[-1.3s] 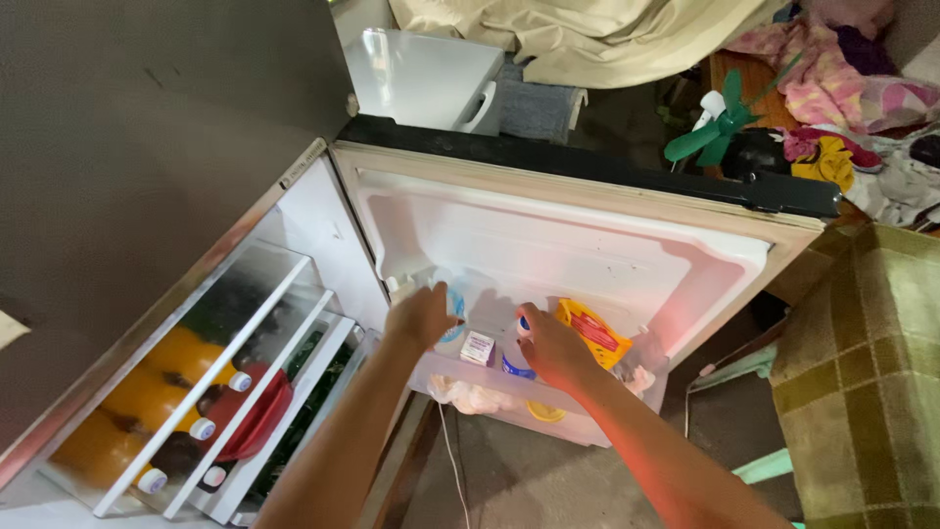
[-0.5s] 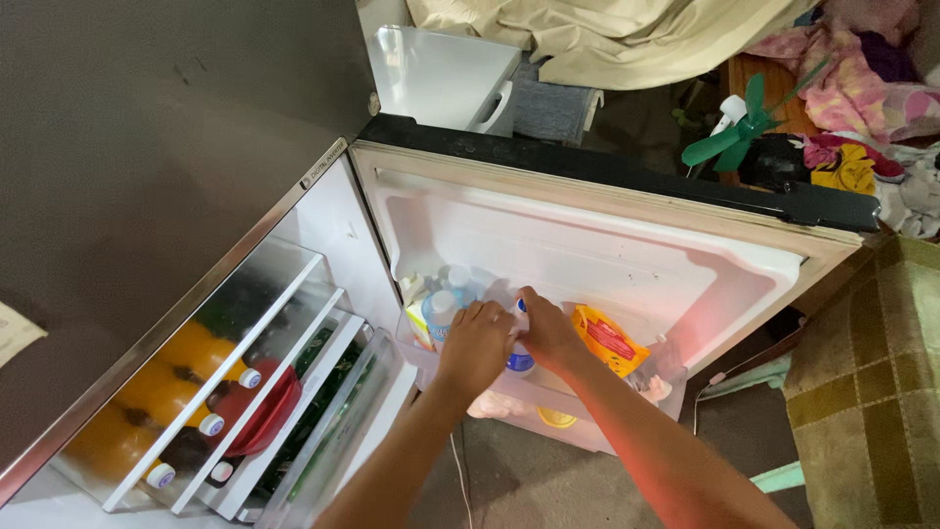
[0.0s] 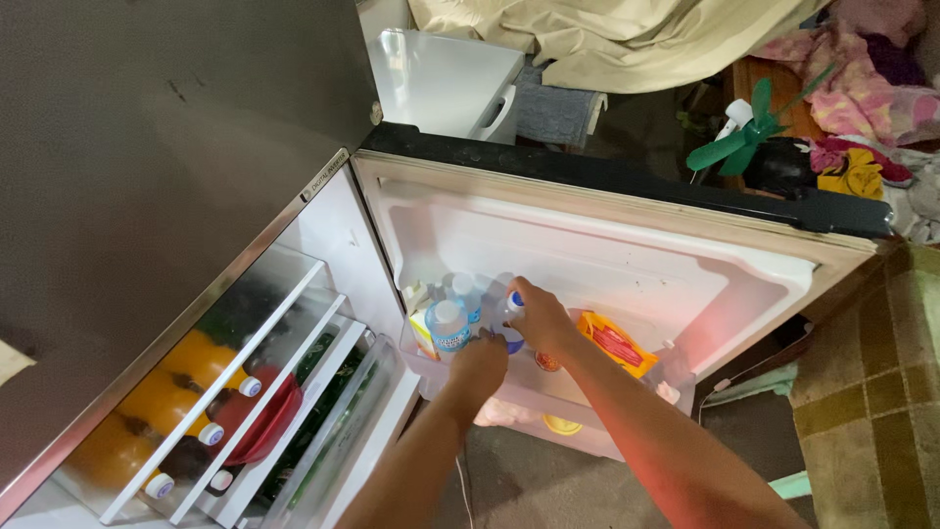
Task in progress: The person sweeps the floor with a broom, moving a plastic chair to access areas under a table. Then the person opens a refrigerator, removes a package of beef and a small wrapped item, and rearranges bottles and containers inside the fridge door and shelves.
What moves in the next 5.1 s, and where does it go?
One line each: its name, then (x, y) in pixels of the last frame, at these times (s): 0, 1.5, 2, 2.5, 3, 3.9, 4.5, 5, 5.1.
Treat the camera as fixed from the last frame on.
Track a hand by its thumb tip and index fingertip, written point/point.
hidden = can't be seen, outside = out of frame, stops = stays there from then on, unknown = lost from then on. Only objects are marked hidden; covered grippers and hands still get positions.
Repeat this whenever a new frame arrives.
clear bottle with dark blue label: (511, 323) (513, 299) stops
yellow and red food packet: (617, 344) (600, 340) (554, 352) (557, 347) (562, 341) (546, 343) (538, 323) (540, 330) (542, 330)
small item wrapped in clear plastic: (665, 391) (665, 391) (665, 391) (654, 368) (655, 374) (597, 333) stops
translucent plastic bag of pinkish food: (502, 413) (502, 413) (502, 413) (502, 413) (502, 413) (502, 413) (501, 368) (508, 384) (513, 391)
left hand: (497, 361)/(495, 345) (500, 366)/(500, 366) (514, 362)/(513, 359) (515, 360)/(515, 356) (516, 359)/(515, 355) (518, 364)/(523, 349) (520, 365)/(512, 354) stops
right hand: (507, 325)/(511, 295) (613, 338)/(619, 300) (581, 337)/(572, 331) (650, 347)/(656, 336) (665, 367)/(663, 363) (538, 433)/(525, 412) (527, 405)/(513, 390) (538, 420)/(538, 402) (538, 428)/(540, 406)

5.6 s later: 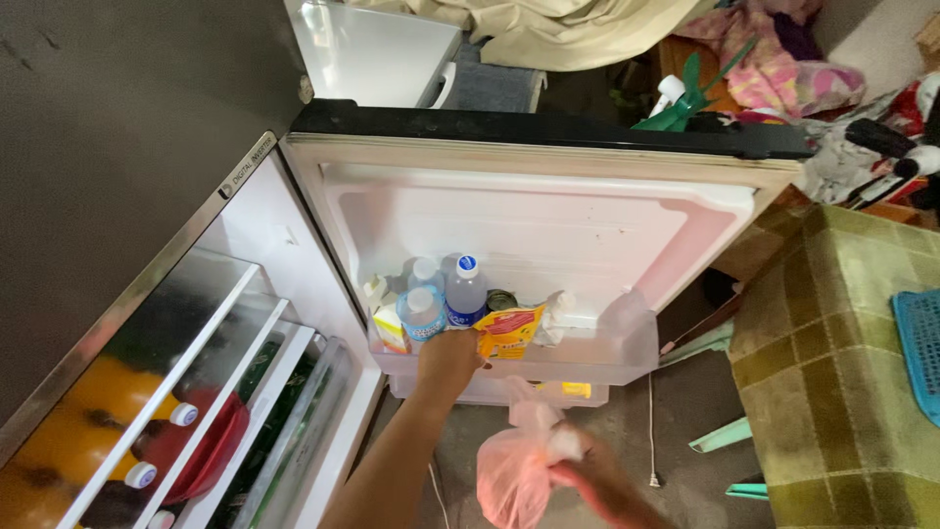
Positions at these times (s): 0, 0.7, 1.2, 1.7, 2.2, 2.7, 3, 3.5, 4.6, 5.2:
yellow and red food packet: (508, 332) (509, 336) (508, 338) (506, 337) (502, 337) (498, 339) (495, 338) (500, 323) (490, 363) hidden
translucent plastic bag of pinkish food: (519, 464) (607, 319) (569, 338) (579, 336) (579, 336) (579, 336) (579, 336) (579, 336) (579, 336) hidden
small yellow container: (576, 389) (576, 389) (576, 389) (576, 389) (576, 389) (576, 389) (540, 391) hidden (482, 412) hidden
small can with printed label: hidden (530, 395) (530, 395) (530, 395) (511, 394) hidden hidden hidden (423, 407) hidden
left hand: (487, 364)/(476, 349) (485, 369)/(469, 350) (480, 369)/(465, 352) (478, 364)/(467, 350) (474, 367)/(464, 355) (467, 364)/(462, 354) (474, 366)/(464, 351) (481, 353)/(468, 342) outside (160, 501)/(155, 492)
right hand: (555, 465)/(549, 445) (641, 311)/(640, 296) (585, 317)/(587, 300) (552, 424)/(550, 413) (506, 382)/(508, 381) (486, 391)/(503, 376) (552, 397)/(573, 373) (524, 380)/(538, 362) (314, 413)/(305, 391) (224, 348)/(197, 322)

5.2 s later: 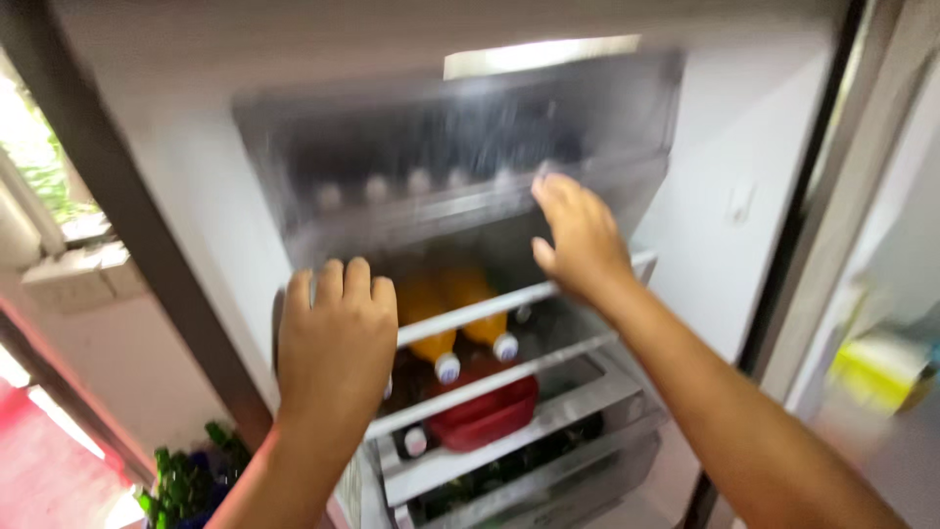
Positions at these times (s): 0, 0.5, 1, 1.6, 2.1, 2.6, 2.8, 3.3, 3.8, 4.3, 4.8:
orange soda bottle: (324, 249) (324, 249) (324, 249) (373, 362) (378, 386) (374, 386) (375, 377) (381, 417) (372, 459) (405, 496) (444, 524)
left hand: (364, 330)/(370, 312) (435, 460)/(417, 467) (416, 470)/(401, 477) (424, 496)/(411, 511) (427, 500)/(409, 513) (422, 516)/(407, 519) (416, 523)/(400, 510) outside/(393, 527) outside outside/(349, 528) outside/(386, 498)
right hand: (534, 244)/(539, 187) (461, 385)/(459, 349) (407, 413)/(392, 378) (372, 398)/(384, 375) (382, 446)/(388, 441) (379, 430)/(371, 388) (387, 433)/(381, 388) (387, 505)/(389, 470) (403, 518)/(402, 517) (431, 516)/(436, 524) outside

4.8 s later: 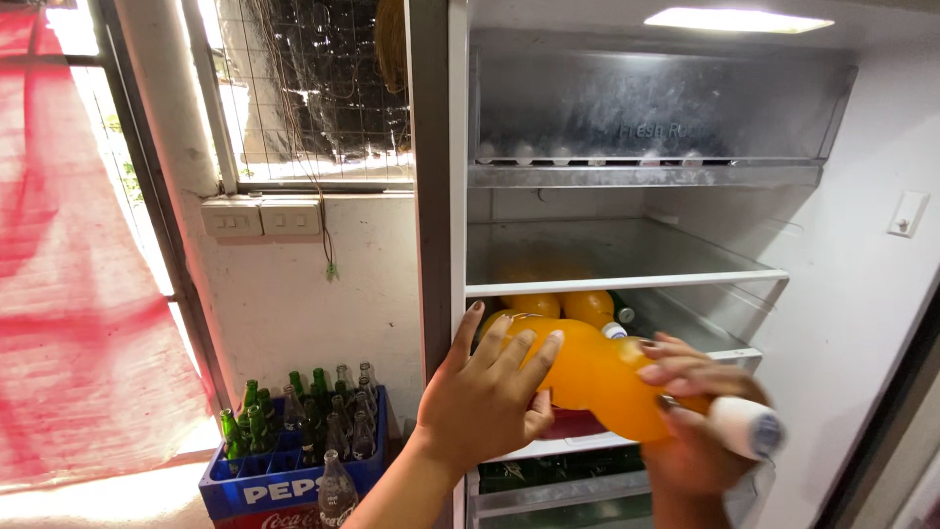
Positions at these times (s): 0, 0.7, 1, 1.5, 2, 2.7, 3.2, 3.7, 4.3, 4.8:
orange soda bottle: (595, 375) (697, 312) (630, 260) (577, 247) (528, 237) (496, 232) (502, 243) (493, 248) (491, 235) (491, 234)
left hand: (540, 389)/(550, 339) (542, 385)/(564, 337) (538, 379)/(545, 342) (535, 382)/(535, 355) (525, 378)/(525, 371) (530, 373)/(522, 377) (526, 375)/(520, 385) (549, 333)/(534, 323) (556, 352)/(550, 348) (558, 358)/(557, 350)
right hand: (676, 409)/(686, 393) (791, 370)/(845, 345) (708, 275)/(723, 251) (613, 253)/(620, 244) (543, 259)/(543, 255) (502, 274)/(502, 266) (503, 300)/(507, 253) (492, 287)/(479, 264) (494, 264)/(495, 232) (553, 358)/(557, 326)

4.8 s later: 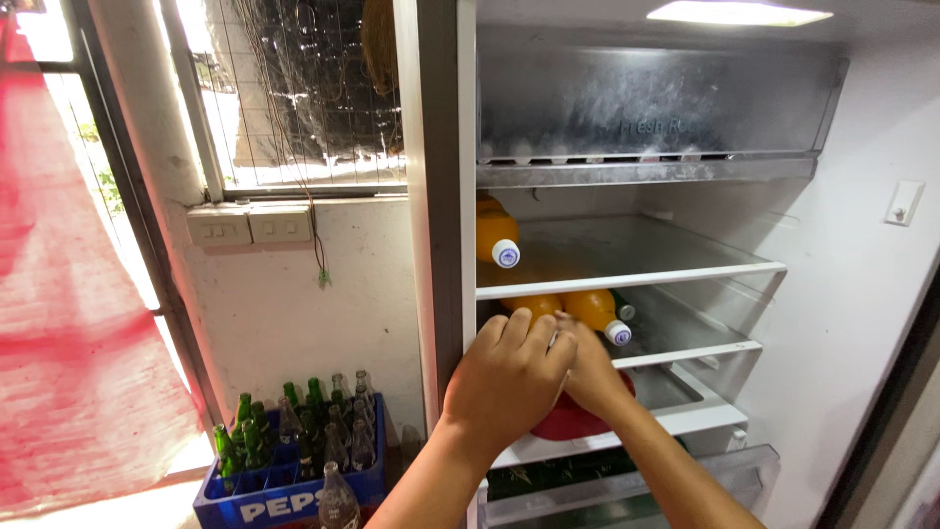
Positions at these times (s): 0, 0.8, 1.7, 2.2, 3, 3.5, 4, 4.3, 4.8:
orange soda bottle: (533, 307) (551, 328) (586, 349) (688, 406) (634, 266) (562, 238) (537, 230) (533, 228) (527, 229)
left hand: (554, 350)/(553, 342) (547, 355)/(544, 353) (545, 359)/(537, 363) (550, 348)/(541, 349) (545, 347)/(541, 351) (541, 341)/(538, 349) stops
right hand: (549, 351)/(553, 320) (560, 377)/(581, 355) (624, 333)/(638, 350) (746, 431)/(807, 409) (749, 253)/(775, 275) (633, 233)/(652, 245) (550, 255)/(563, 249) (535, 271)/(544, 242) (531, 258)/(528, 236)

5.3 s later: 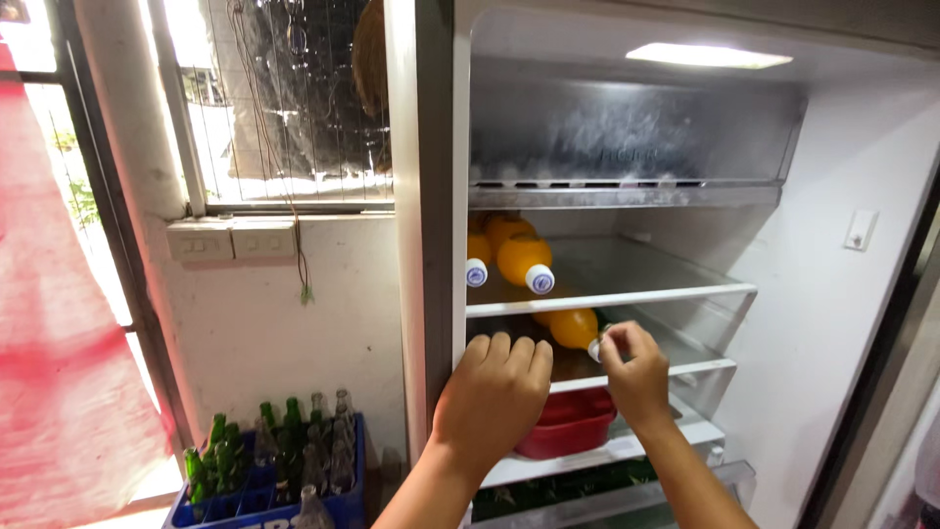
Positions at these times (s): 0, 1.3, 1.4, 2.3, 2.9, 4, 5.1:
orange soda bottle: (571, 326) (584, 340) (587, 338) (634, 346) (709, 385) (671, 281) (579, 247)
left hand: (532, 363)/(530, 358) (536, 359)/(535, 341) (539, 358)/(536, 341) (539, 356)/(535, 338) (534, 365)/(525, 373) (533, 374)/(527, 380) (531, 363)/(531, 359)
right hand: (601, 339)/(607, 330) (584, 389)/(621, 370) (581, 382)/(617, 360) (670, 377)/(677, 387) (844, 399)/(843, 405) (763, 267)/(773, 279) (591, 268)/(599, 256)

